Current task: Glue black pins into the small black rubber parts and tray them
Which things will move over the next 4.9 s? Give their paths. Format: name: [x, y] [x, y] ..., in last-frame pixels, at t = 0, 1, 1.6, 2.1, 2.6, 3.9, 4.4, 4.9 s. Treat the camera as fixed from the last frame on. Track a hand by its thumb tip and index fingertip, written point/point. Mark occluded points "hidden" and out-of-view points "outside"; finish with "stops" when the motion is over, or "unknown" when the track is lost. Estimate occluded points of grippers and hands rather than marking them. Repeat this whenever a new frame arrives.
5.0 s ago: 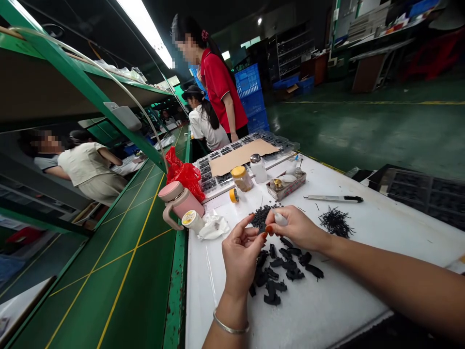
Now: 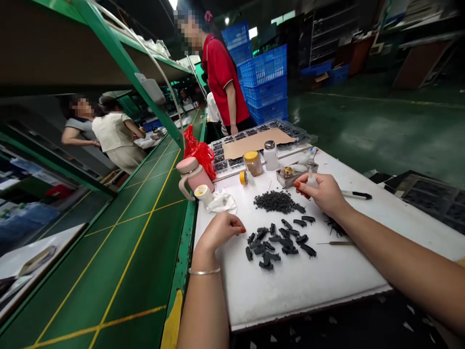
small white glue bottle: [312, 180] [307, 187] [294, 213] [292, 210] [292, 201] [299, 196] [297, 195] [295, 198]
small black rubber part: hidden [249, 222] [271, 213] [275, 216] [273, 209] hidden [279, 204] [272, 206]
left hand: [244, 229]/[243, 232] [247, 225]/[252, 222] [265, 220]/[272, 205] [268, 221]/[286, 204] [276, 217]/[270, 207] [254, 209]/[258, 207] [269, 208]/[268, 211] [275, 213]/[274, 214]
right hand: [293, 183]/[296, 187] [291, 190]/[292, 196] [278, 208]/[277, 219] [276, 215]/[279, 215] [274, 211]/[277, 212] [282, 204]/[286, 207] [280, 203]/[283, 205] [278, 203]/[280, 202]

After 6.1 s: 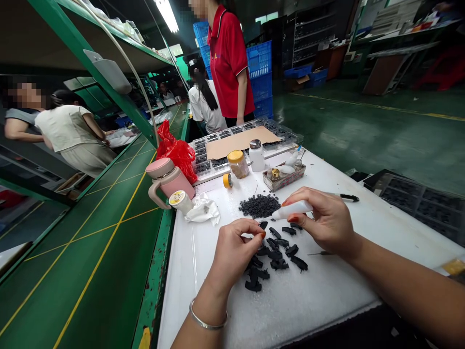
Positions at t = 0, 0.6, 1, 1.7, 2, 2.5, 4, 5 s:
small white glue bottle: [294, 209] [293, 210] [293, 210] [293, 208] [300, 187] [284, 216] [291, 220] [291, 223]
small black rubber part: [263, 226] [263, 227] [263, 226] [262, 226] [262, 225] [264, 224] [267, 230] [267, 235]
left hand: [263, 235]/[266, 237] [262, 235]/[266, 237] [262, 236]/[266, 238] [262, 236]/[266, 238] [265, 235]/[265, 236] [269, 234]/[269, 234] [260, 226]/[259, 227] [262, 224]/[262, 231]
right hand: [286, 214]/[287, 212] [286, 215]/[287, 212] [287, 214]/[287, 212] [286, 212]/[287, 208] [295, 191]/[298, 183] [264, 225]/[272, 228] [270, 236]/[278, 233] [269, 239]/[279, 237]

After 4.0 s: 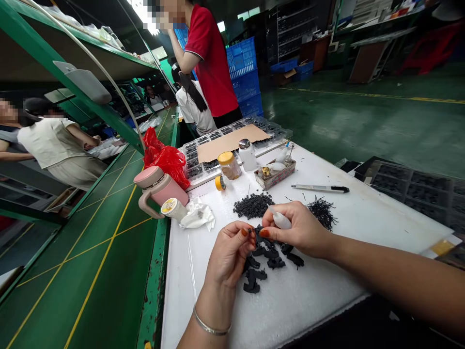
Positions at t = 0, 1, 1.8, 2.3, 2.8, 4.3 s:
small white glue bottle: [281, 220] [281, 223] [278, 221] [277, 223] [278, 230] [281, 227]
small black rubber part: [258, 233] [258, 237] [258, 237] [259, 241] [261, 249] [261, 240]
left hand: [251, 229]/[250, 229] [253, 227]/[254, 233] [255, 229]/[253, 234] [257, 237]/[253, 243] [257, 245]/[251, 246] [254, 232]/[255, 240]
right hand: [260, 239]/[270, 234] [260, 241]/[271, 238] [259, 239]/[270, 237] [260, 246]/[271, 241] [262, 256]/[273, 249] [262, 241]/[273, 241]

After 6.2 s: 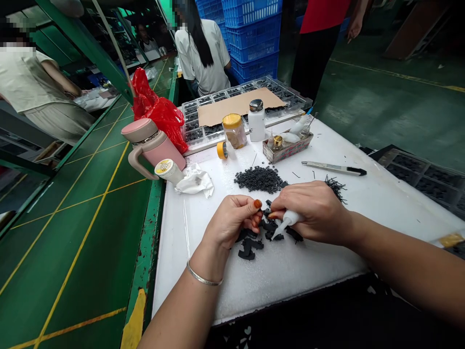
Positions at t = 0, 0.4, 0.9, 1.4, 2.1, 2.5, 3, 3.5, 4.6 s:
small white glue bottle: [291, 218] [290, 215] [289, 196] [289, 216] [287, 195] [288, 191] [287, 189] [287, 189] [300, 193]
left hand: [266, 201]/[259, 218] [261, 194]/[261, 212] [262, 197]/[258, 212] [263, 200]/[258, 217] [259, 197]/[257, 201] [261, 202]/[259, 202] [260, 201]/[258, 200] [261, 201]/[258, 200] [262, 205]/[249, 202]
right hand: [279, 213]/[276, 216] [275, 210]/[277, 214] [267, 209]/[278, 213] [274, 213]/[274, 217] [263, 213]/[274, 210] [270, 208]/[273, 209] [270, 206]/[275, 210] [269, 204]/[275, 211] [275, 213]/[286, 213]

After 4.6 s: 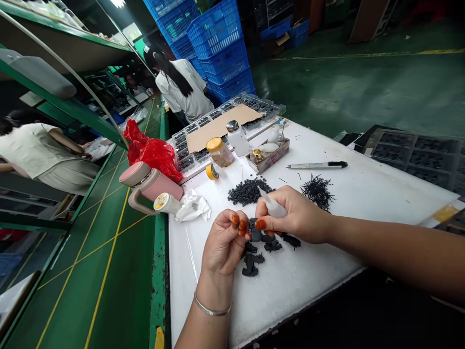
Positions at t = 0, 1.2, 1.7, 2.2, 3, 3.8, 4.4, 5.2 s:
small white glue bottle: [275, 207] [273, 215] [272, 215] [272, 214] [273, 203] [274, 204] [301, 142] [306, 131]
small black rubber part: [254, 228] [251, 230] [251, 228] [252, 225] [251, 212] [250, 212] hidden hidden
left hand: [245, 225]/[235, 223] [251, 223]/[237, 228] [250, 222]/[241, 226] [249, 221]/[243, 223] [239, 212]/[237, 206] [253, 222]/[243, 209] [241, 213]/[234, 199] [250, 219]/[232, 194]
right hand: [254, 232]/[267, 229] [259, 231]/[269, 236] [260, 229]/[270, 233] [260, 227]/[271, 233] [256, 214]/[265, 220] [254, 216]/[263, 220] [276, 149]/[280, 153] [275, 138]/[280, 142]

